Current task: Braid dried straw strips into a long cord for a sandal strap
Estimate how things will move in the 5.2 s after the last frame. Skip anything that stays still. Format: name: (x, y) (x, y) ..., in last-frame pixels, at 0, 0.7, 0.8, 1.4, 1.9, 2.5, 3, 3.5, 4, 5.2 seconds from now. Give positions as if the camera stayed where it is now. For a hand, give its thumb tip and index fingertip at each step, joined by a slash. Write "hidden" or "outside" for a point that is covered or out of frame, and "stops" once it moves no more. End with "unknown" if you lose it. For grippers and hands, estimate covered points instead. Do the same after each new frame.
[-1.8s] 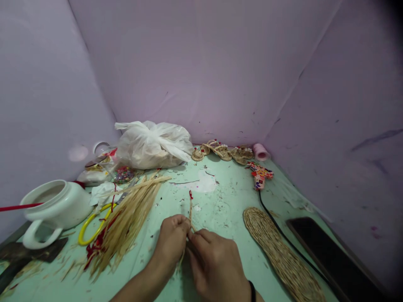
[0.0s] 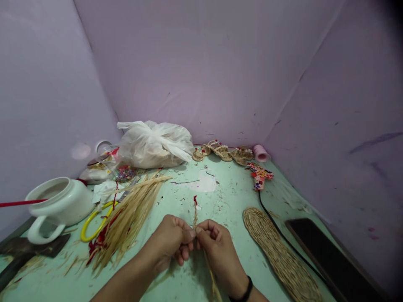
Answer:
braided straw cord with red tip: (195, 223) (193, 219) (192, 219) (196, 220) (199, 222) (198, 222) (200, 221) (202, 219) (201, 219) (198, 221)
dried straw strip: hidden hidden hidden hidden hidden hidden hidden hidden (135, 193) (170, 262)
right hand: (194, 228)/(196, 237) (197, 245)/(193, 256) (196, 251)/(190, 258) (199, 223)/(199, 227) (196, 228)/(202, 238) (196, 227)/(199, 239) (199, 223)/(203, 233) (200, 221)/(203, 232) (199, 222)/(202, 234) (197, 225)/(201, 236)

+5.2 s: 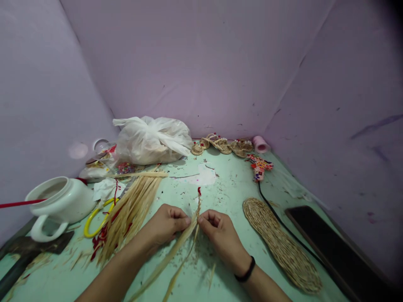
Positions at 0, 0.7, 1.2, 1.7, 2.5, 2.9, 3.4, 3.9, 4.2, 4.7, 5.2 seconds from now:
braided straw cord with red tip: (198, 213) (195, 216) (196, 215) (196, 218) (197, 216) (198, 215) (198, 219) (195, 215) (192, 212) (209, 223) (200, 212)
dried straw strip: (171, 253) (182, 256) (204, 257) (210, 265) hidden hidden hidden hidden hidden hidden hidden
left hand: (194, 219)/(189, 230) (196, 226)/(189, 235) (201, 227)/(189, 228) (201, 231)/(189, 229) (197, 226)/(195, 234) (197, 225)/(196, 231) (193, 227)/(190, 234) (193, 221)/(192, 227) (192, 216)/(188, 224) (203, 232)/(201, 244) (201, 219)/(200, 232)
right hand: (197, 217)/(201, 227) (196, 221)/(198, 230) (194, 223)/(197, 230) (194, 223)/(197, 232) (195, 223)/(197, 233) (198, 223)/(197, 230) (199, 225)/(195, 230) (196, 232)/(191, 241) (193, 238)/(189, 248) (206, 206)/(206, 220) (207, 202)/(199, 216)

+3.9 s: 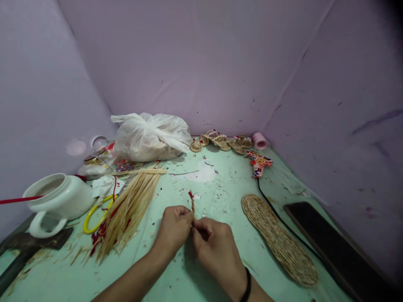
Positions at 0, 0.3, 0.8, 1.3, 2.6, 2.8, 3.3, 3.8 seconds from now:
braided straw cord with red tip: (193, 211) (190, 209) (207, 218) (198, 208) (194, 209) (199, 209) stops
left hand: (191, 217)/(190, 223) (190, 213)/(186, 220) (202, 228)/(199, 240) (199, 214)/(198, 227) (195, 210)/(191, 221) (196, 215)/(194, 227) (195, 218)/(195, 226) (202, 248)/(206, 244)
right hand: (195, 228)/(190, 236) (192, 234)/(187, 244) (204, 202)/(204, 216) (206, 198)/(197, 212) (190, 226)/(198, 229) (192, 217)/(196, 223) (199, 216)/(201, 222) (200, 214)/(202, 220)

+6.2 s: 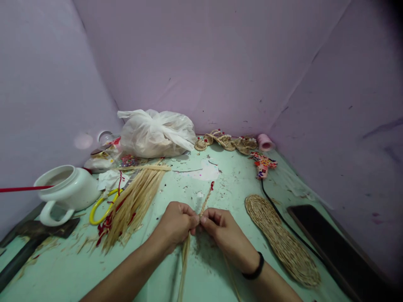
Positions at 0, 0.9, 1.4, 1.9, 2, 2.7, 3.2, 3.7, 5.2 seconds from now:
braided straw cord with red tip: (204, 206) (202, 206) (200, 202) (201, 205) (199, 206) (197, 203) (193, 201) (202, 202) (196, 202)
left hand: (198, 220)/(197, 224) (198, 215)/(199, 218) (202, 216)/(196, 221) (200, 219)/(194, 224) (199, 220)/(194, 226) (193, 214)/(191, 224) (191, 205)/(187, 216) (195, 213)/(192, 225) (199, 218)/(194, 225)
right hand: (199, 217)/(203, 228) (199, 212)/(202, 221) (196, 213)/(197, 227) (198, 216)/(196, 220) (198, 217)/(198, 222) (200, 225)/(195, 233) (199, 224)/(196, 228) (200, 217)/(194, 223) (197, 215)/(199, 222)

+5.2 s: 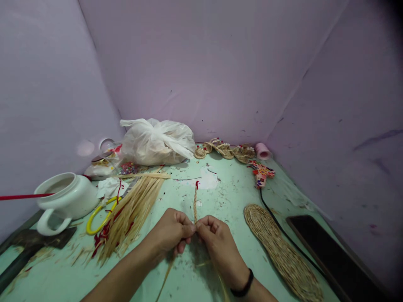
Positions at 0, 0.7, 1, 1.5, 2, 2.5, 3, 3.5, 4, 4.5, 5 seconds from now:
braided straw cord with red tip: (195, 211) (191, 211) (197, 210) (215, 224) (207, 219) (200, 215) (200, 217) (199, 218) (193, 221) (195, 218) (191, 220)
left hand: (198, 229)/(193, 236) (191, 224)/(188, 231) (192, 225)/(188, 229) (206, 241)/(199, 251) (207, 233)/(197, 245) (205, 226)/(198, 235) (196, 230)/(194, 235) (200, 256)/(205, 246) (196, 236)/(197, 244) (191, 233)/(190, 239) (187, 229)/(185, 234)
right hand: (196, 225)/(198, 233) (197, 241)/(192, 248) (195, 245)/(190, 251) (214, 206)/(213, 215) (213, 199)/(209, 208) (193, 231)/(197, 237) (200, 229)/(202, 236) (198, 228)/(203, 233) (191, 232)/(196, 241) (194, 231)/(193, 237) (192, 244)/(186, 249)

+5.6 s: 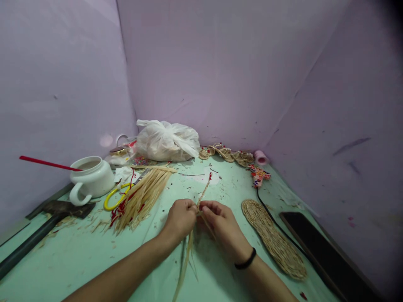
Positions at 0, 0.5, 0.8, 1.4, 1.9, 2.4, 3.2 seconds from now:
braided straw cord with red tip: (200, 200) (202, 204) (199, 204) (198, 203) (195, 205) (196, 209) (198, 204)
left hand: (195, 210)/(194, 216) (198, 212)/(197, 220) (198, 215)/(198, 220) (197, 209)/(199, 210) (195, 216)/(194, 220) (192, 218)/(193, 221) (197, 212)/(194, 216)
right hand: (202, 208)/(199, 207) (203, 209)/(204, 213) (201, 210)/(201, 213) (198, 209)/(201, 214) (195, 212)/(198, 217) (199, 215)/(201, 223) (205, 204)/(203, 210)

